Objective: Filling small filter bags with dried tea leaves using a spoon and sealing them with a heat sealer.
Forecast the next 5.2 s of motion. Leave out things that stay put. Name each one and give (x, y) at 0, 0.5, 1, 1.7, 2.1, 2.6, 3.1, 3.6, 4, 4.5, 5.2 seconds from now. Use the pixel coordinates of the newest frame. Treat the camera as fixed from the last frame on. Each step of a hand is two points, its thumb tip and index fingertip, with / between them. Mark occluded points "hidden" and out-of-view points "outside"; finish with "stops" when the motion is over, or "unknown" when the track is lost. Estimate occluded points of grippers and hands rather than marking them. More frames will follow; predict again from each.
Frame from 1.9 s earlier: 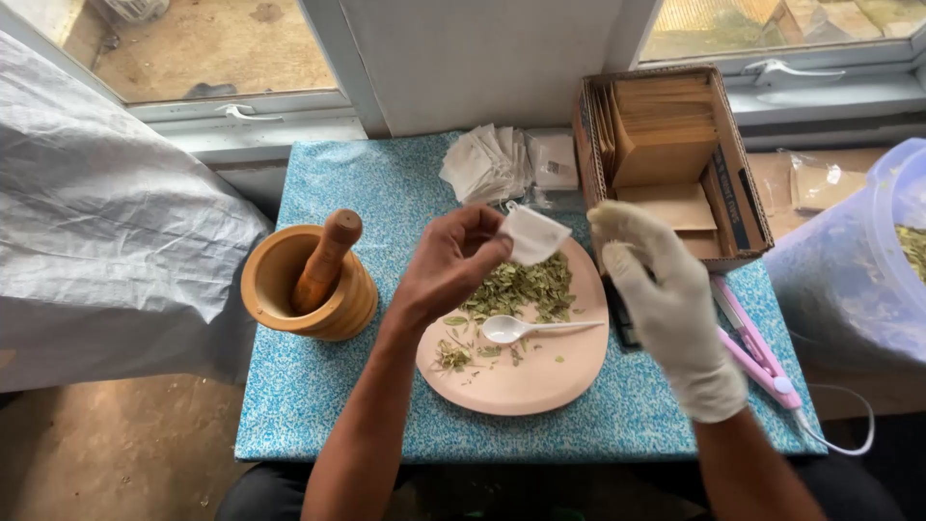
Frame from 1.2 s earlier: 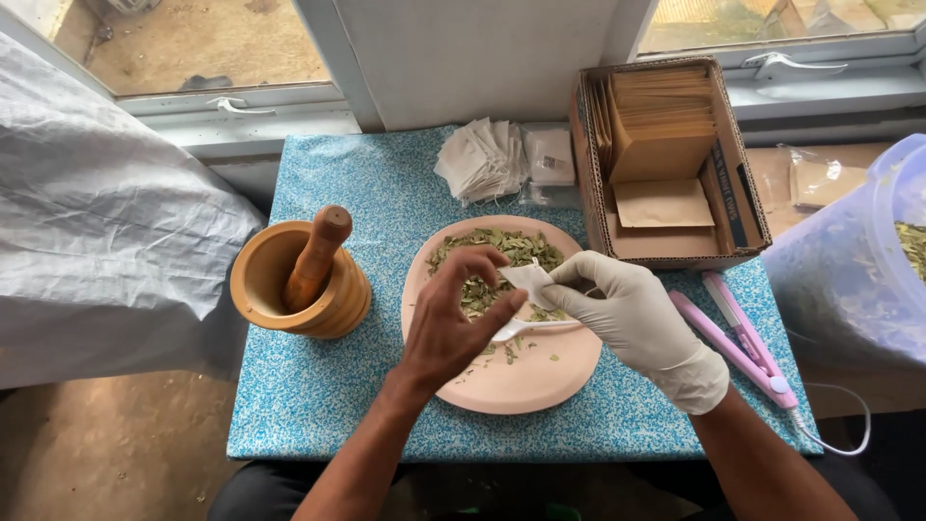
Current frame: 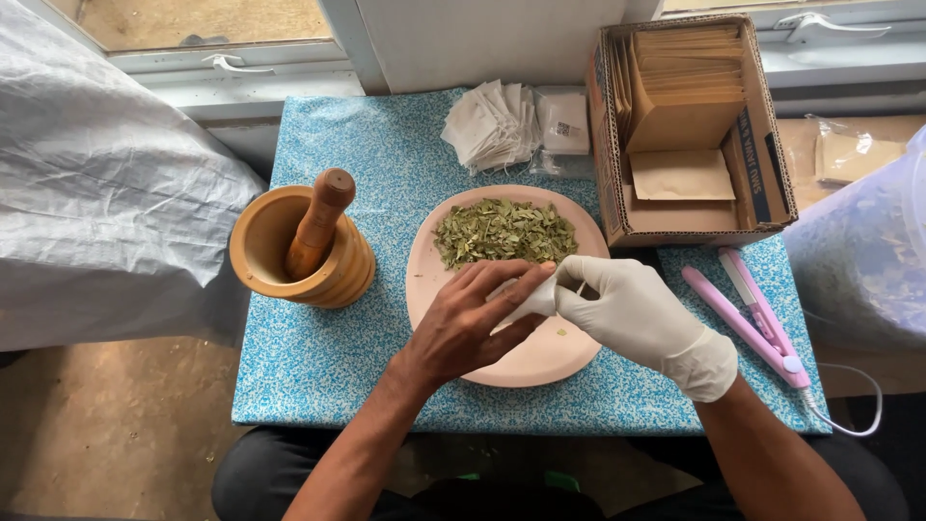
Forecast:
white filter tea bag: (531, 300) (534, 303) (520, 299) (434, 293) (429, 297) (414, 304) (432, 291) (465, 295) (476, 299) (445, 287) (447, 287)
white plastic spoon: (519, 304) (519, 304) (519, 304) (519, 304) (519, 304) (519, 304) (519, 304) (519, 304) (519, 304) (519, 304) (454, 327)
left hand: (543, 310)/(551, 270) (550, 321)/(551, 248) (531, 318)/(530, 242) (463, 301)/(411, 228) (458, 304)/(407, 230) (445, 313)/(398, 238) (460, 303)/(429, 231) (488, 313)/(461, 232) (494, 311)/(475, 237) (475, 296)/(419, 214) (472, 297)/(438, 229)
right hand: (547, 289)/(556, 303) (549, 288)/(545, 275) (537, 297)/(529, 271) (572, 366)/(575, 353) (498, 391)/(509, 375) (593, 316)/(583, 309) (574, 358)/(568, 351) (552, 352)/(541, 333) (482, 313)/(486, 298) (501, 361)/(490, 351) (529, 364)/(512, 367)

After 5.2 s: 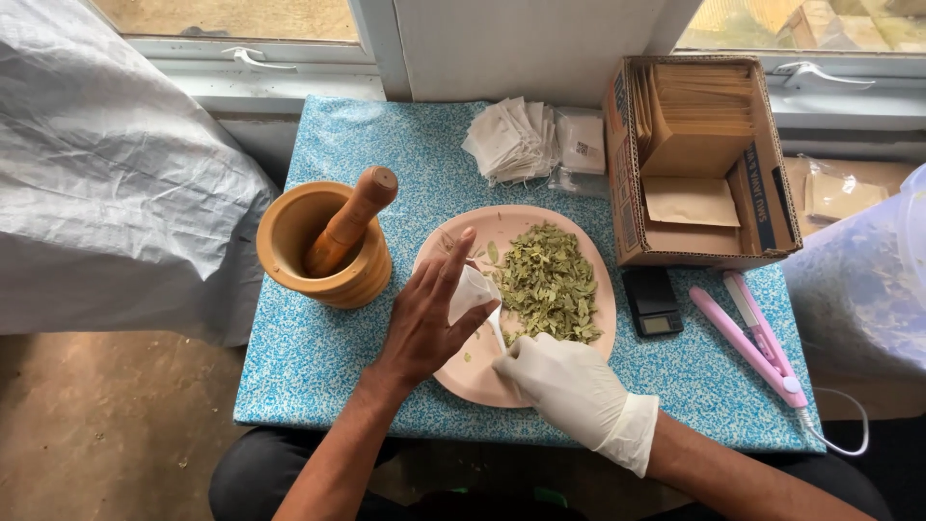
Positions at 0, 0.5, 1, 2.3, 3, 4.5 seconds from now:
white filter tea bag: (472, 294) (465, 296) (462, 295) (480, 307) (482, 307) (491, 317)
white plastic spoon: (498, 331) (475, 344) (557, 282) (643, 331) (635, 320) (610, 311)
left hand: (494, 305)/(467, 237) (491, 306)/(466, 240) (492, 308)/(460, 238) (509, 322)/(491, 258) (508, 324)/(484, 251) (516, 336)/(501, 258)
right hand: (540, 376)/(524, 377) (513, 373)/(507, 370) (604, 326)/(594, 304) (692, 347)/(668, 349) (673, 329)/(646, 332) (666, 310)/(634, 309)

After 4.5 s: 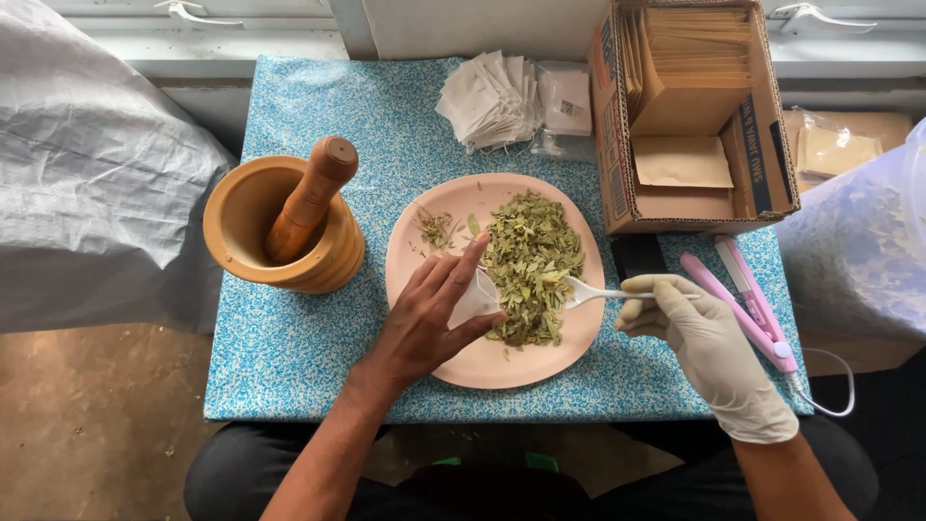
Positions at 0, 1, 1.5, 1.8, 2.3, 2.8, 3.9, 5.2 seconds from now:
white filter tea bag: (475, 298) (489, 305) (490, 311) (499, 314) (496, 310) (488, 304) stops
white plastic spoon: (605, 294) (600, 279) (575, 286) (565, 293) (541, 297) (533, 285) (501, 295) (526, 285)
left hand: (502, 317)/(483, 234) (518, 336)/(487, 240) (522, 340)/(493, 242) (527, 344)/(505, 250) (524, 338)/(504, 251) (513, 330)/(485, 242) (513, 321)/(470, 238) (498, 343)/(503, 252)
right hand: (660, 282)/(625, 281) (663, 263)/(623, 270) (631, 269)/(592, 279) (606, 276)/(570, 289) (563, 283)/(543, 296) (550, 266)/(549, 285) (530, 292)/(515, 291) (562, 274)/(534, 287)

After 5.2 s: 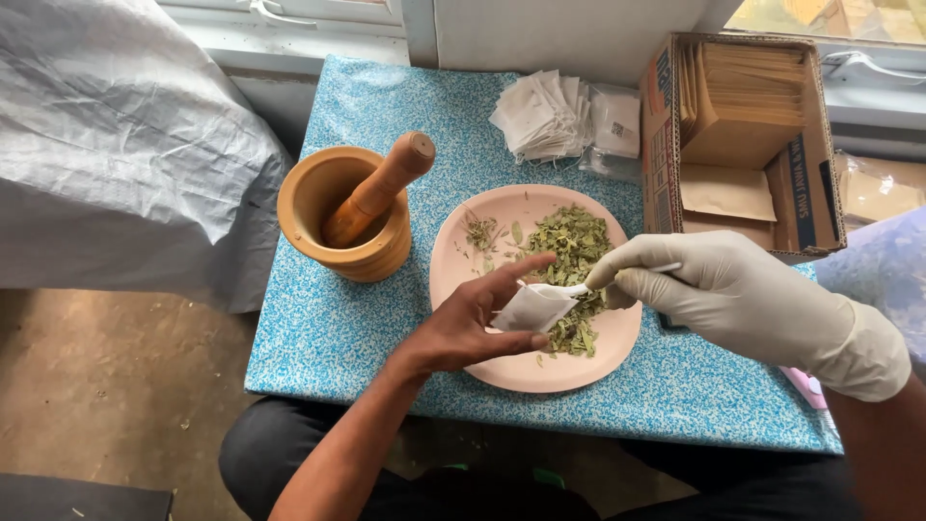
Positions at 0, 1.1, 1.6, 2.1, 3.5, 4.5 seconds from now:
white filter tea bag: (531, 308) (528, 290) (496, 270) (488, 269) (481, 267) (493, 278)
white plastic spoon: (580, 289) (599, 258) (664, 330) (635, 345) (664, 324) (645, 306)
left hand: (546, 343)/(555, 257) (505, 283)/(556, 299) (478, 250)/(535, 236) (441, 237)/(527, 234) (445, 236)/(517, 237) (472, 253)/(529, 249)
right hand: (618, 281)/(587, 292) (645, 253)/(619, 258) (726, 308)/(696, 326) (684, 322)/(656, 341) (717, 316)/(689, 320) (709, 304)/(674, 307)

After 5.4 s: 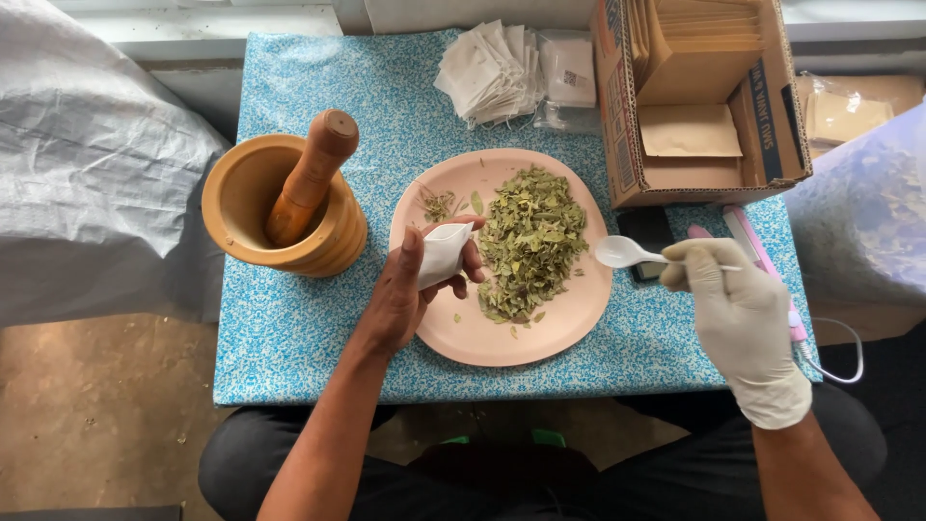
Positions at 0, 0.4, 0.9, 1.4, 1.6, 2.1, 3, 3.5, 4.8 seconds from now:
white filter tea bag: (443, 255) (451, 257) (464, 265) (481, 275) (485, 283) (491, 290) (489, 280) (487, 280) (460, 233)
white plastic spoon: (650, 256) (627, 260) (631, 253) (619, 263) (585, 279) (518, 313) hidden hidden (531, 308)
left hand: (411, 232)/(482, 222) (421, 232)/(484, 223) (449, 251)/(494, 233) (489, 296)/(505, 243) (503, 309)/(509, 243) (515, 323)/(516, 255) (509, 306)/(505, 247) (507, 304)/(501, 253) (470, 264)/(445, 218)
right hand: (692, 253)/(669, 253) (664, 240)/(632, 252) (687, 231)/(649, 241) (712, 217)/(665, 236) (690, 218)/(641, 244) (633, 238)/(595, 258) (544, 288)/(546, 279) (581, 285)/(556, 276) (613, 301)/(598, 288)

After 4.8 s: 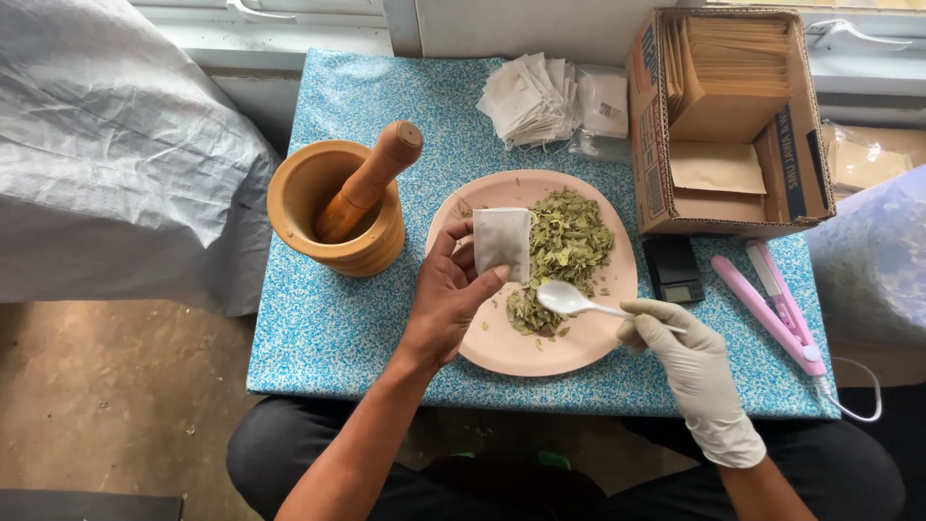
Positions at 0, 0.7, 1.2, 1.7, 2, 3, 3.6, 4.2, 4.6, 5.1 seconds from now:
white filter tea bag: (501, 243) (481, 236) (477, 240) (470, 242) (473, 241) (463, 249) stops
white plastic spoon: (593, 305) (636, 255) (622, 265) (602, 271) (614, 280) stops
left hand: (508, 273)/(487, 229) (479, 240)/(474, 211) (477, 238)/(474, 219) (460, 231)/(465, 222) (457, 231)/(467, 223) (443, 239)/(461, 234) stops
right hand: (640, 321)/(625, 307) (677, 280)/(654, 263) (634, 307)/(633, 274) (626, 301)/(619, 273) (564, 308)/(563, 295) (552, 223)/(555, 215) (471, 206)/(479, 203) (493, 203)/(498, 197) (595, 304)/(596, 301) (589, 292)/(583, 289)

